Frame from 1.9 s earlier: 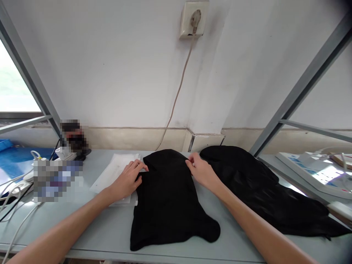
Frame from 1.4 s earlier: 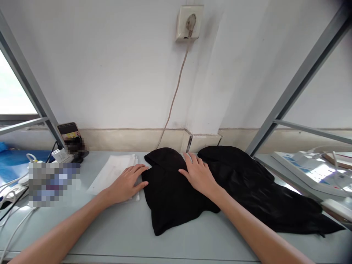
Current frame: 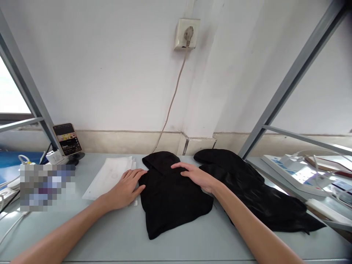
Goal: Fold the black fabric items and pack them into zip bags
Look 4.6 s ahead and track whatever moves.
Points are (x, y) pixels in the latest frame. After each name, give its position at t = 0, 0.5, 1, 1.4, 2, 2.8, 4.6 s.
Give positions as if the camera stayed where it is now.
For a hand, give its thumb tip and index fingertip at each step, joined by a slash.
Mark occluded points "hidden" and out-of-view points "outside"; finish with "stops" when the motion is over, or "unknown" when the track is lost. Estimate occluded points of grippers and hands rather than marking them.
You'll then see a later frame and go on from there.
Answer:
black fabric balaclava: (171, 194) (191, 184) (214, 186) (247, 190) stops
stack of frosted zip bags: (110, 177) (110, 177) (110, 177) (118, 182) (152, 203) (167, 177) (151, 170)
left hand: (145, 185)/(149, 174) (143, 185)/(148, 174) (144, 182)/(148, 171) (116, 165)/(110, 165) (146, 174)/(135, 164) (151, 177)/(151, 173) (140, 170)/(142, 169)
right hand: (183, 172)/(174, 165) (202, 166)/(194, 145) unknown

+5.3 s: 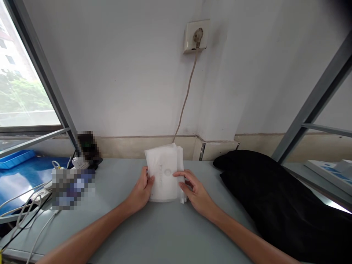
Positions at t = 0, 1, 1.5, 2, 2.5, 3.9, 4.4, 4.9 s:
stack of frosted zip bags: (166, 174) (168, 171) (166, 169) (164, 174) (170, 172) (124, 171) (120, 173) (115, 173)
left hand: (155, 174)/(154, 173) (156, 178)/(156, 169) (156, 177)/(156, 173) (154, 175)/(152, 168) (160, 183)/(162, 171) (112, 175)/(115, 162) (132, 170)/(134, 163) (136, 176)/(138, 174)
right hand: (179, 180)/(174, 178) (182, 179)/(177, 173) (178, 181)/(177, 183) (180, 182)/(180, 189) (180, 180)/(181, 182) (175, 190)/(171, 186) (175, 190)/(172, 189) (174, 191)/(171, 190)

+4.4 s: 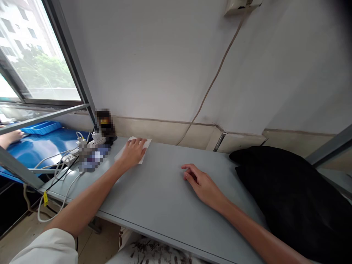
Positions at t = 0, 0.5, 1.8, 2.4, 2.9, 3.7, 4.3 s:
left hand: (144, 149)/(146, 143) (147, 155)/(149, 153) (169, 172)/(175, 163) stops
right hand: (185, 172)/(181, 170) (184, 173)/(181, 171) (182, 174)/(180, 164) (181, 175)/(180, 164) (185, 174)/(183, 161) (266, 171)/(273, 160) (267, 171)/(271, 161)

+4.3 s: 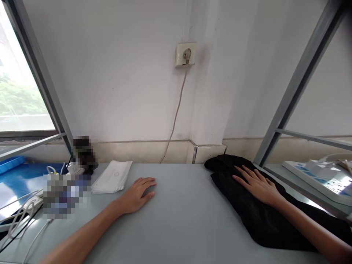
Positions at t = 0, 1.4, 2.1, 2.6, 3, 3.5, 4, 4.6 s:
right hand: (236, 177)/(237, 166) (229, 170)/(231, 165) (232, 166)/(238, 166) (233, 165)/(239, 170) (233, 165)/(239, 171) (230, 166)/(233, 163) (236, 166)/(239, 160) (244, 162)/(251, 159)

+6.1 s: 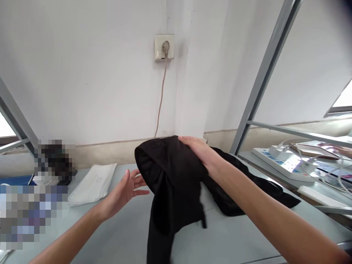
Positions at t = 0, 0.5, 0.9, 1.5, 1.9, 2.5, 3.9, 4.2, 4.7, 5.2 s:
black fabric balaclava: (173, 187) (147, 193) (156, 193) (159, 199) (160, 207) (153, 225) (150, 204) (151, 212) (154, 200) (152, 188)
left hand: (130, 169)/(150, 169) (136, 179)/(130, 168) (138, 188)/(145, 187) (150, 207)/(147, 200) (148, 204)/(153, 188) (144, 189)/(148, 190) (128, 162)/(133, 167) (140, 176)/(141, 189) (144, 186)/(148, 189) (145, 191)/(147, 188)
right hand: (175, 138)/(173, 144) (163, 173)/(171, 176) (167, 174)/(167, 173) (165, 180)/(166, 182) (160, 188)/(155, 174) (160, 179)/(165, 185) (167, 161)/(165, 164) (165, 177)/(169, 193) (164, 176)/(161, 178) (160, 190)/(157, 181)

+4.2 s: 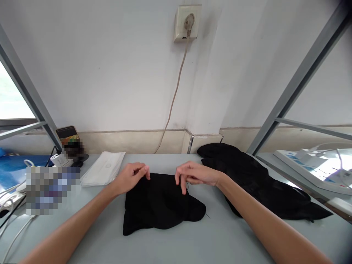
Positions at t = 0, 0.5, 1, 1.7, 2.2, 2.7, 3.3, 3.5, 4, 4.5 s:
black fabric balaclava: (158, 202) (161, 190) (159, 179) (161, 183) (160, 185) (163, 182) (160, 174) (160, 172) (161, 175) (177, 193)
left hand: (150, 166)/(150, 179) (152, 176)/(156, 179) (153, 181)/(155, 178) (150, 175)/(149, 179) (150, 173)/(150, 178) (149, 169)/(151, 170) (159, 186)/(163, 171) (155, 182)/(159, 169) (149, 170)/(151, 168) (120, 157)/(120, 161)
right hand: (176, 170)/(178, 186) (173, 169)/(169, 170) (169, 182)/(165, 173) (171, 176)/(174, 182) (169, 166)/(170, 165) (172, 164)/(168, 167) (164, 175)/(160, 163) (164, 180)/(159, 167) (168, 170)/(167, 161) (166, 187)/(171, 176)

